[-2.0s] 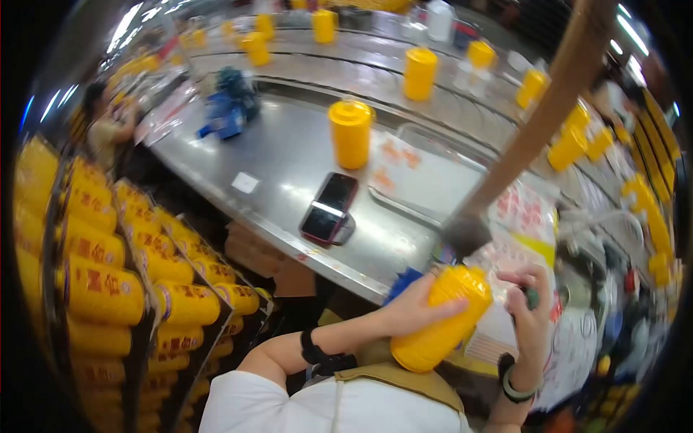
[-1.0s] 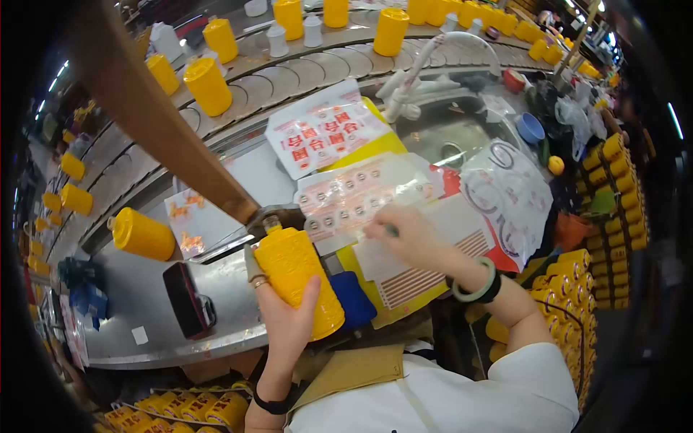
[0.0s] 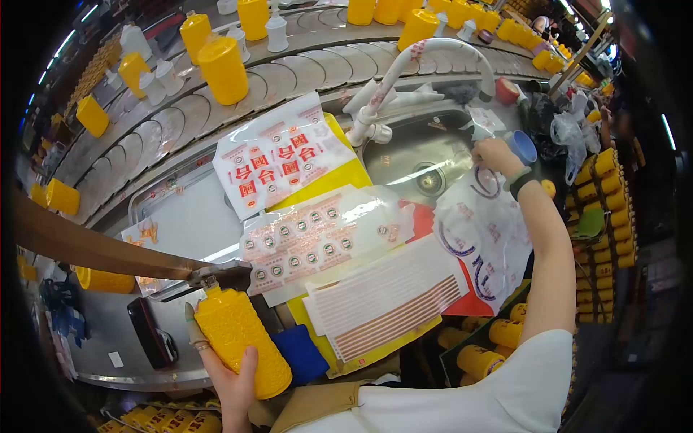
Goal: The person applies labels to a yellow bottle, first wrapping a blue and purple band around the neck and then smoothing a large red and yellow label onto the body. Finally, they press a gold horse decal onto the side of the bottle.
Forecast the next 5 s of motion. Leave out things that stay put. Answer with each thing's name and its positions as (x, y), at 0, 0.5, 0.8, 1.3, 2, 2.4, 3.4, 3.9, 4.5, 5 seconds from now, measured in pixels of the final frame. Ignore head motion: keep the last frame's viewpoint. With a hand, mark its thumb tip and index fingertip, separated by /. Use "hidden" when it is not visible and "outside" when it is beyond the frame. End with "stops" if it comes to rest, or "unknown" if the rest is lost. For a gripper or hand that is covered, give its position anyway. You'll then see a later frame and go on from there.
yellow embossed bottle: (241, 341) (239, 343) (233, 348) (230, 347) (229, 342) (217, 340) (217, 336) (219, 336) stops
blue and purple band decal: (485, 183) (454, 188) (433, 189) (246, 296) (194, 289) (154, 303) (177, 300) (183, 297) (182, 302) (181, 303)
left hand: (247, 351)/(196, 313) (253, 350)/(207, 312) (247, 352)/(194, 306) (240, 351)/(195, 307) (249, 344)/(193, 301) (253, 343)/(167, 306) (247, 337)/(177, 303) (244, 338)/(197, 307) (237, 343)/(195, 308) (244, 345)/(196, 309)
right hand: (484, 168)/(478, 162) (442, 166)/(443, 164) (425, 163)/(434, 172) (286, 269)/(275, 267) (232, 292)/(228, 259) (195, 302)/(192, 268) (220, 294)/(212, 261) (223, 294)/(216, 260) (238, 296)/(227, 287) (261, 289)/(266, 263)

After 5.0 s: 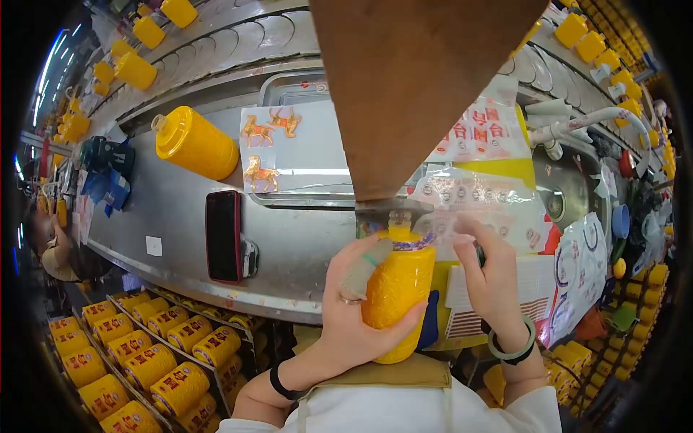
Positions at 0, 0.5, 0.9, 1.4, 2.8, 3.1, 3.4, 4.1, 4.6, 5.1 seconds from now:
blue and purple band decal: (412, 245) (402, 247) (404, 245) (400, 247) stops
left hand: (416, 304)/(387, 249) (410, 306)/(386, 250) (406, 312)/(377, 246) (390, 310)/(368, 242) (409, 310)/(378, 244) (420, 303)/(393, 247) (397, 308)/(367, 242) (399, 307)/(364, 240) (396, 303)/(363, 242) (399, 306)/(381, 250)
right hand: (453, 249)/(461, 223) (420, 274)/(420, 249) (440, 262)/(439, 241) (444, 262)/(441, 245) (432, 266)/(433, 242) (415, 276)/(414, 251) (442, 258)/(442, 239) (435, 268)/(436, 245) (429, 278)/(429, 252) (422, 278)/(420, 250)

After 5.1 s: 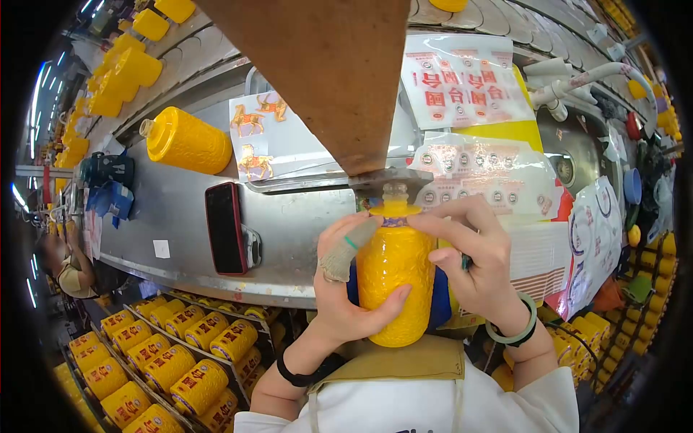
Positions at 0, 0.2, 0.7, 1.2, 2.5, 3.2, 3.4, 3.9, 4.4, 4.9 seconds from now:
blue and purple band decal: (394, 221) (394, 221) (397, 221) (397, 222) (397, 221) (406, 220) (404, 221) (399, 223) (413, 216) (415, 217)
left hand: (402, 284)/(377, 225) (402, 285)/(377, 226) (400, 290)/(363, 219) (394, 269)/(385, 227) (367, 261)/(349, 210) (390, 269)/(382, 226) (345, 250)/(352, 197) (382, 246)/(393, 206) (335, 221)/(366, 188) (347, 220)/(377, 203)
right hand: (423, 253)/(418, 222) (423, 251)/(416, 219) (428, 250)/(423, 213) (422, 256)/(416, 221) (450, 273)/(448, 230) (440, 271)/(437, 221) (455, 271)/(448, 219) (418, 333)/(453, 253) (410, 325)/(440, 262) (423, 312)/(419, 265)

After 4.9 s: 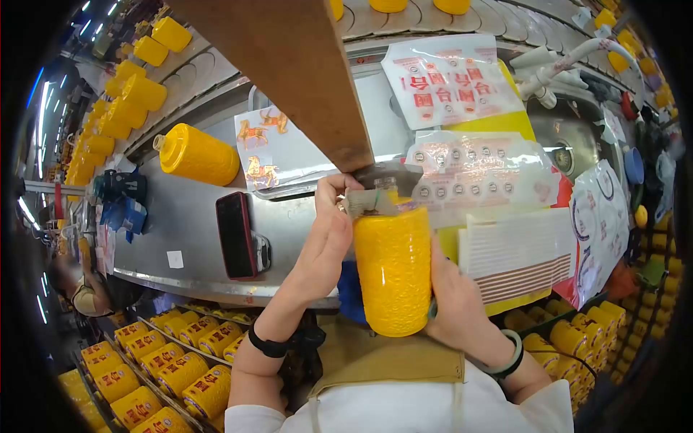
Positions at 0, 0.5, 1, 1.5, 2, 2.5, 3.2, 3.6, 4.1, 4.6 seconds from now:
blue and purple band decal: (405, 206) (405, 206) (405, 207) (404, 207) (406, 207) (398, 206) (389, 205) (395, 212) hidden hidden
left hand: (340, 210)/(371, 198) (341, 207)/(378, 201) (343, 209)/(362, 188) (347, 211)/(363, 191) (351, 207)/(381, 202) (396, 240)/(387, 211) (408, 329)/(358, 261) (403, 315)/(377, 284) (406, 317)/(346, 273) (400, 316)/(354, 274)
right hand: (424, 302)/(417, 256) (424, 310)/(424, 258) (427, 306)/(433, 251) (431, 303)/(443, 245) (416, 308)/(431, 249) (429, 311)/(409, 271) (449, 330)/(473, 287) (501, 274)/(514, 266) (515, 264)/(522, 256) (530, 273)/(534, 272)

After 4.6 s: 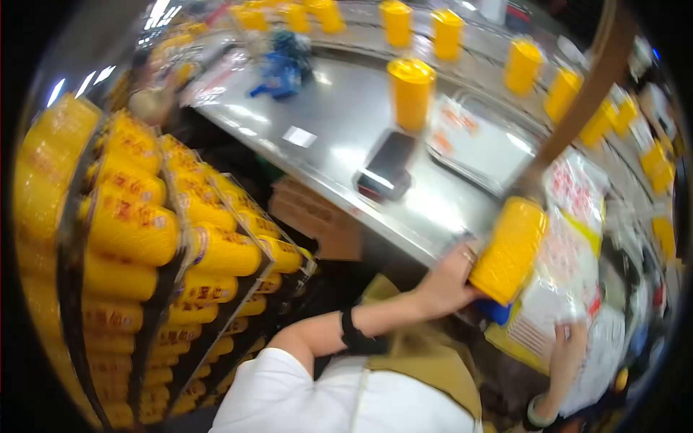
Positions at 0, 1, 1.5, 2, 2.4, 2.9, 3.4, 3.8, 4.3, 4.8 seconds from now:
thin gold strip decal: hidden (506, 304) (494, 296) (491, 294) (493, 297) (493, 296) (494, 297) stops
left hand: (491, 289)/(490, 235) (493, 293)/(499, 236) (485, 290)/(489, 239) (479, 285)/(484, 241) (473, 294)/(486, 286) (481, 295)/(483, 280) (482, 297)/(482, 283) (472, 292)/(486, 290) (475, 289)/(486, 291) (476, 288)/(484, 286)
right hand: (562, 328)/(566, 328) (516, 311)/(517, 309) (504, 305)/(505, 308) (505, 302)/(506, 309) (506, 302)/(506, 308) (506, 302)/(507, 308) (505, 303)/(506, 309) (508, 303)/(508, 309) (513, 307)/(513, 311) (517, 307)/(517, 311)

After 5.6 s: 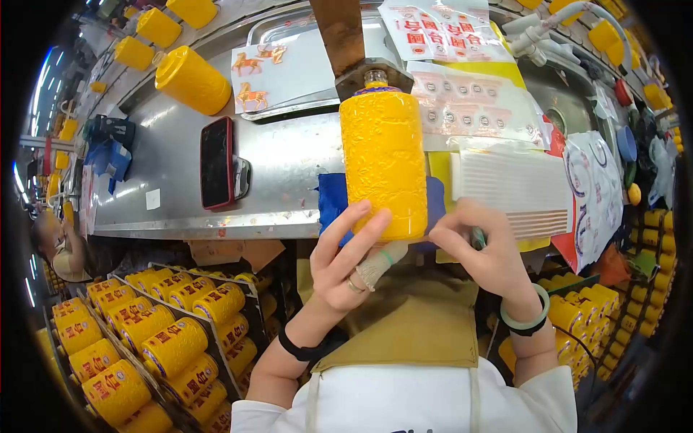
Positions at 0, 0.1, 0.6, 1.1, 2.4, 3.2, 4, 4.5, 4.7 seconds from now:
thin gold strip decal: (412, 240) (409, 240) (415, 240) (412, 241) (403, 242) (398, 243) (398, 241) (390, 243) (390, 243)
left hand: (379, 237)/(392, 237) (383, 238)/(395, 240) (385, 240)/(389, 241) (378, 241)/(386, 242) (366, 240)/(377, 240) (375, 237)/(376, 237) (380, 239)/(385, 237) (377, 237)/(376, 238) (376, 237)/(374, 237)
right hand: (435, 237)/(439, 235) (432, 237)/(437, 235) (439, 236)/(443, 235) (434, 239)/(438, 237) (431, 239)/(436, 238) (430, 240)/(436, 239) (421, 240)/(431, 238) (412, 238)/(426, 230) (410, 240)/(424, 231)

